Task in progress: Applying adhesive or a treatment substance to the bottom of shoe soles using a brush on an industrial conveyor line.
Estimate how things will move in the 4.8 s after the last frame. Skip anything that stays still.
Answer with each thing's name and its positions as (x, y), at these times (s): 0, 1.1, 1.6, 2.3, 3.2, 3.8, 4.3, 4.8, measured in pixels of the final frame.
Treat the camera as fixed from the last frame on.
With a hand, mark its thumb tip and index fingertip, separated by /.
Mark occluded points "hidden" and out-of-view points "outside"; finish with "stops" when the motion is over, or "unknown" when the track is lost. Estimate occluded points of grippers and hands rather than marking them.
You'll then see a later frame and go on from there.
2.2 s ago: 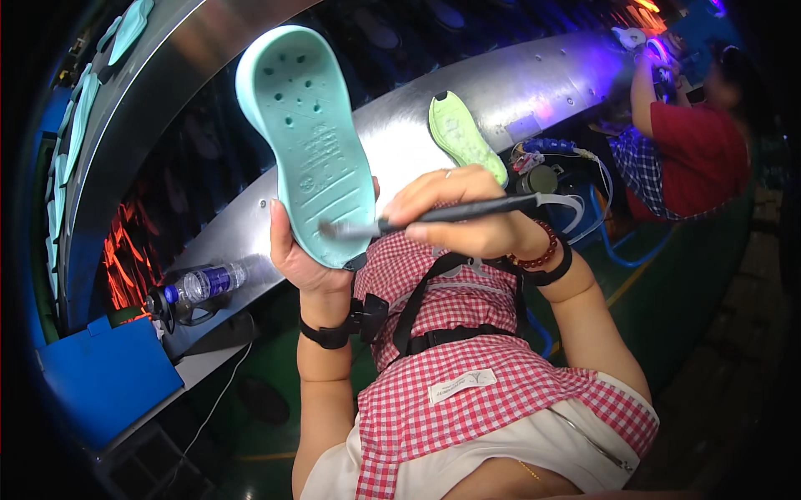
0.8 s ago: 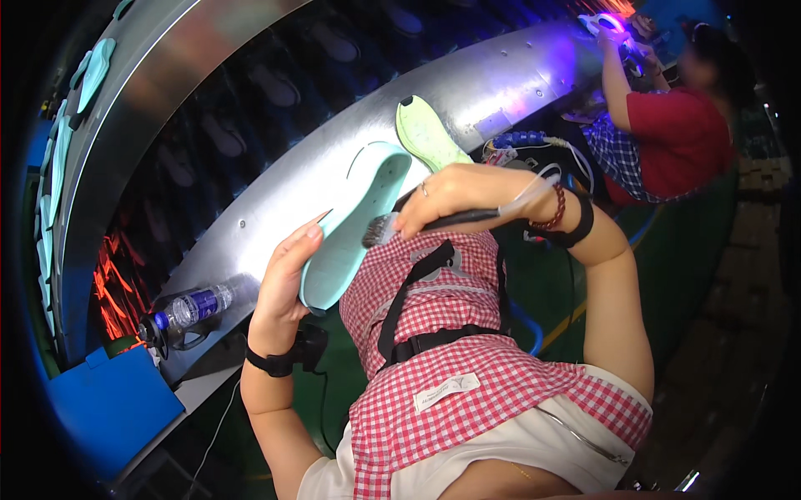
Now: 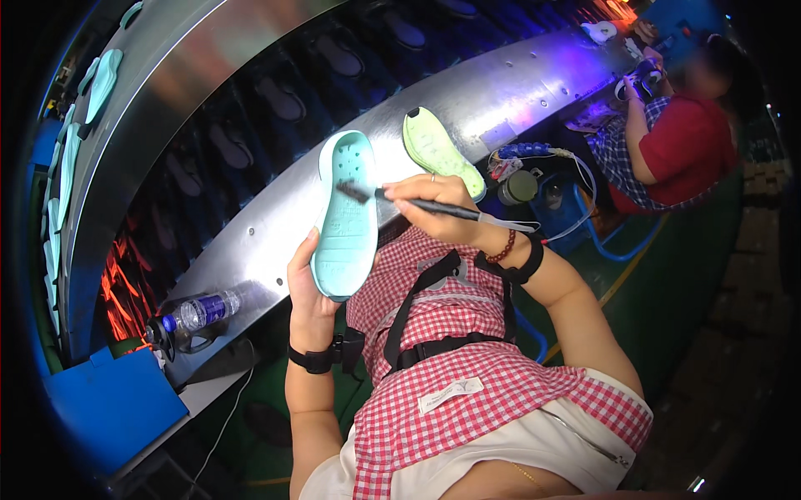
black glue brush with feed tube: (411, 203) (479, 166) (473, 173) (477, 157) (406, 247) (398, 206) (421, 253) (400, 223)
turquoise shoe sole: (347, 215) (162, 5) stops
turquoise shoe sole: hidden outside outside (225, 129) (323, 228) (350, 230) (292, 229) (287, 185)
left hand: (313, 231)/(344, 214) outside outside (182, 209)/(215, 173) (270, 230)/(308, 195) (281, 226)/(325, 185) (224, 246)/(266, 183) (247, 243)/(287, 180)
right hand: (402, 206)/(393, 197) (494, 163)/(480, 156) (476, 173)/(463, 158) (479, 159)/(472, 146) (391, 260)/(378, 249) (381, 234)/(367, 218) (410, 281)/(392, 268) (399, 231)/(384, 218)

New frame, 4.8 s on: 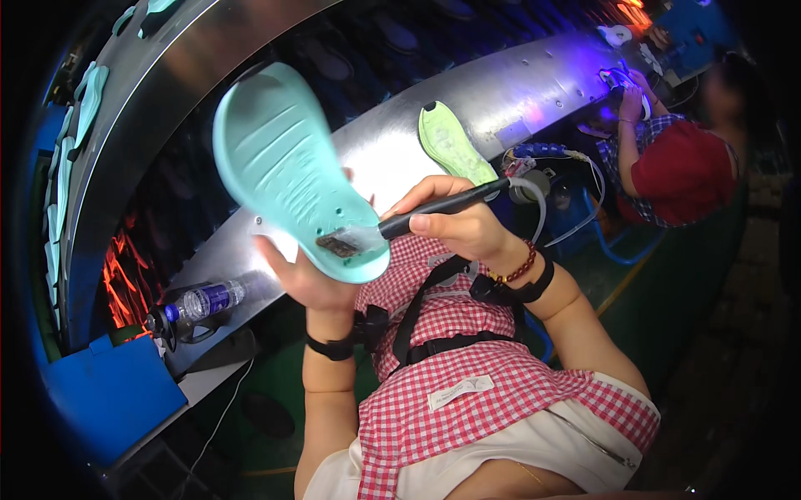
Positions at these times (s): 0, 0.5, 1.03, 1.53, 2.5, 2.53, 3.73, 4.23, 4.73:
black glue brush with feed tube: (416, 219) (438, 270) (463, 243) (471, 268) (417, 282) (423, 285) (416, 246) (422, 239) (448, 265)
turquoise shoe sole: (298, 175) (387, 196) (392, 239) (339, 247) (313, 226) (313, 228) (290, 181) (301, 171) (395, 213)
left hand: (253, 235)/(297, 170) (320, 215)/(367, 203) (329, 243)/(370, 231) (249, 240)/(302, 216) (253, 240)/(310, 172) (248, 243)/(303, 172) (252, 233)/(283, 176) (253, 225)/(299, 171) (340, 211)/(368, 197)
right hand: (415, 228)/(400, 213) (431, 292)/(410, 284) (463, 268)/(441, 262) (466, 282)/(448, 268) (398, 301)/(383, 288) (403, 292)/(388, 277) (401, 272)/(385, 256) (408, 268)/(390, 257) (442, 280)/(418, 279)

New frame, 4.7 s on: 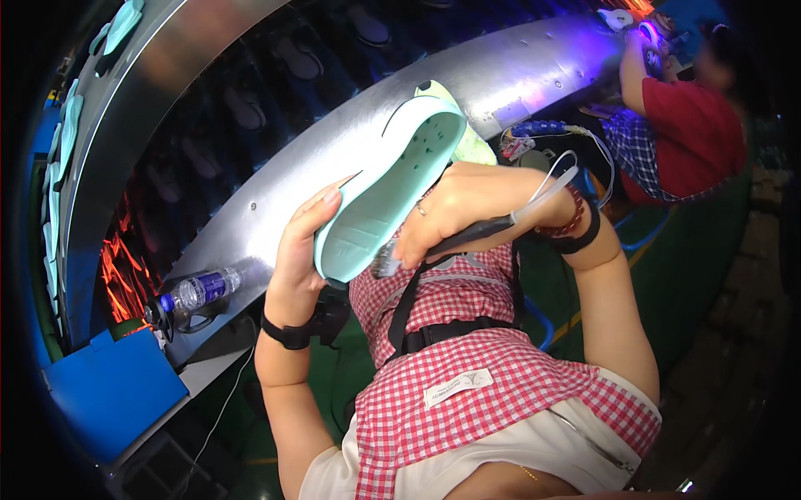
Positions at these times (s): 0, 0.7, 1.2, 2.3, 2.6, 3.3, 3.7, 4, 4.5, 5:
black glue brush with feed tube: (444, 244) (451, 189) (397, 181) (404, 140) (413, 158) (398, 140) (365, 167) (372, 181) (411, 174) (394, 199)
turquoise shoe sole: (389, 190) (370, 210) (366, 184) (345, 172) (337, 169) (338, 173) (341, 176) (340, 175) (331, 179) (331, 184)
left hand: (331, 188)/(361, 174) (327, 210)/(351, 198) (333, 195)/(355, 181) (311, 189)/(332, 168) (293, 187)/(333, 167) (300, 191)/(336, 172) (316, 185)/(340, 165) (315, 188)/(340, 169) (286, 200)/(329, 179) (282, 206)/(322, 181)
right hand: (437, 260)/(412, 259) (451, 209)/(426, 203) (378, 203)/(367, 198) (383, 147)/(378, 149) (406, 158)/(389, 156) (383, 150)/(374, 139) (359, 185)/(354, 154) (368, 200)/(362, 168) (418, 174)/(385, 172) (400, 203)/(377, 196)

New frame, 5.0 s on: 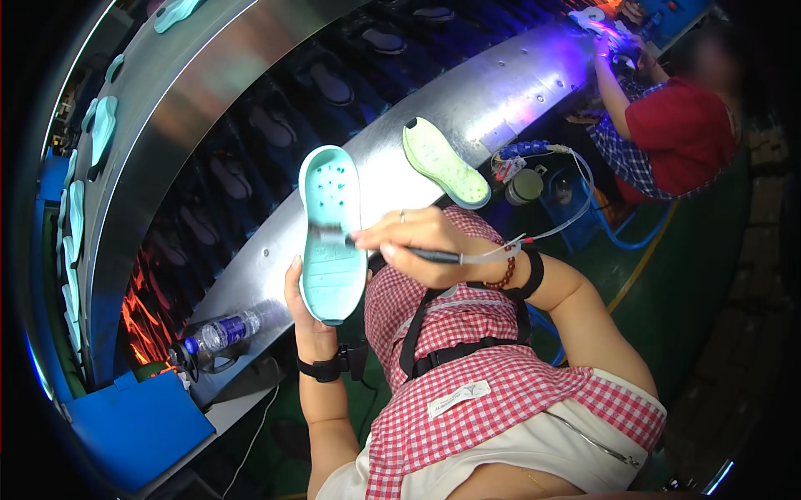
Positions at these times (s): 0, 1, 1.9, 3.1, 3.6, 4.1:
black glue brush with feed tube: (386, 246) (462, 159) (468, 159) (457, 172) (466, 150) (453, 157)
turquoise shoe sole: (333, 234) (218, 200) (139, 62) hidden (131, 76) (131, 76)
turquoise shoe sole: hidden (175, 15) (175, 15) outside outside (240, 233)
left hand: (291, 258)/(324, 232) (163, 247)/(212, 201) (107, 70)/(121, 67) outside outside (210, 274)/(268, 222)
right hand: (391, 250)/(370, 245) (512, 143)/(476, 146) (509, 145)/(479, 149) (494, 161)/(469, 162) (473, 155)/(467, 142) (461, 156)/(454, 146)

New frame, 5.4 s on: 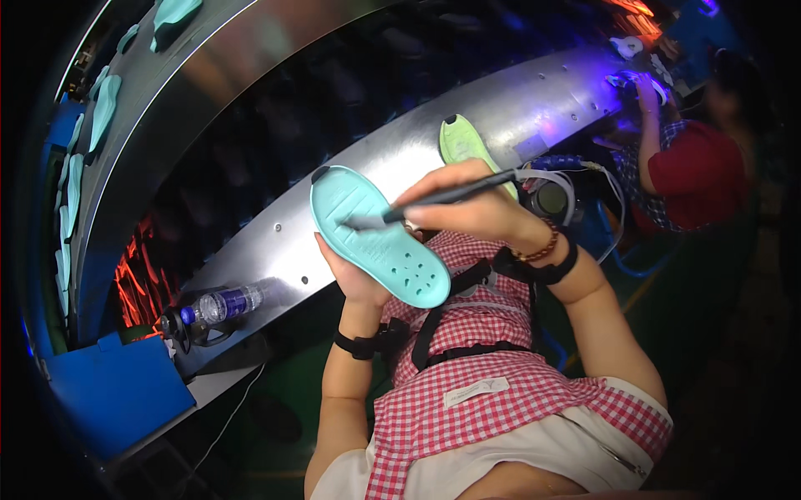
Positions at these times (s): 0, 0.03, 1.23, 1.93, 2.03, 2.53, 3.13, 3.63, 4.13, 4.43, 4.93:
black glue brush with feed tube: (419, 205) (414, 198) (433, 226) (450, 248) (439, 257) (480, 259) (478, 256) (451, 243) (432, 283) (422, 244) (460, 259)
turquoise shoe sole: (377, 237) (380, 236) (294, 236) (365, 176) (389, 181) (419, 220) (386, 232) (355, 239) (343, 235) (350, 239) (314, 241)
left hand: (314, 232)/(361, 196) (318, 231)/(364, 194) (235, 288)/(270, 193) (316, 224)/(356, 191) (331, 216)/(369, 192) (370, 220)/(402, 222) (303, 270)/(351, 236) (291, 227)/(354, 191) (285, 245)/(335, 200) (280, 255)/(340, 191) (241, 286)/(275, 198)
right hand: (415, 238)/(399, 223) (404, 222)/(388, 205) (431, 245)/(415, 226) (444, 271)/(425, 254) (435, 271)/(419, 260) (486, 272)/(465, 273) (489, 265)/(476, 264) (454, 254)/(439, 238) (425, 284)/(414, 277) (413, 263)/(398, 248) (461, 282)/(444, 270)

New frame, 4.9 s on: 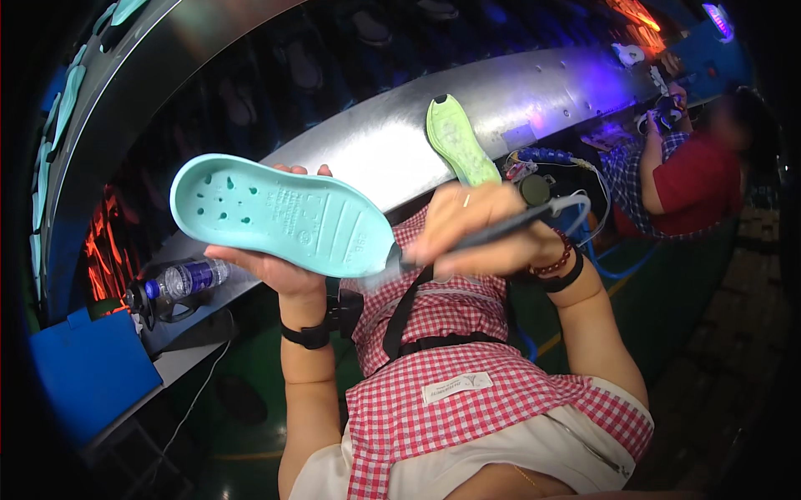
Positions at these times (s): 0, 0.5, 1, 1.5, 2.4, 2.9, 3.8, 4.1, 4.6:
black glue brush with feed tube: (444, 246) (414, 214) (406, 267) (419, 244) (460, 261) (468, 232) (420, 250) (415, 255) (417, 257)
turquoise shoe sole: (284, 216) (281, 167) (286, 152) (295, 142) (380, 210) (369, 218) (368, 181) hidden hidden
left hand: (203, 263)/(246, 166) (228, 228)/(277, 149) (245, 215)/(275, 154) (238, 211)/(286, 145) (335, 210)/(360, 197) (326, 218)/(351, 205) (317, 198)/(357, 184) unknown
right hand: (443, 271)/(427, 257) (424, 211)/(408, 202) (399, 281)/(384, 268) (406, 259)/(394, 249) (460, 271)/(433, 270) (468, 248)/(446, 245) (419, 250)/(410, 240) (414, 256)/(406, 248) (417, 261)/(411, 252)

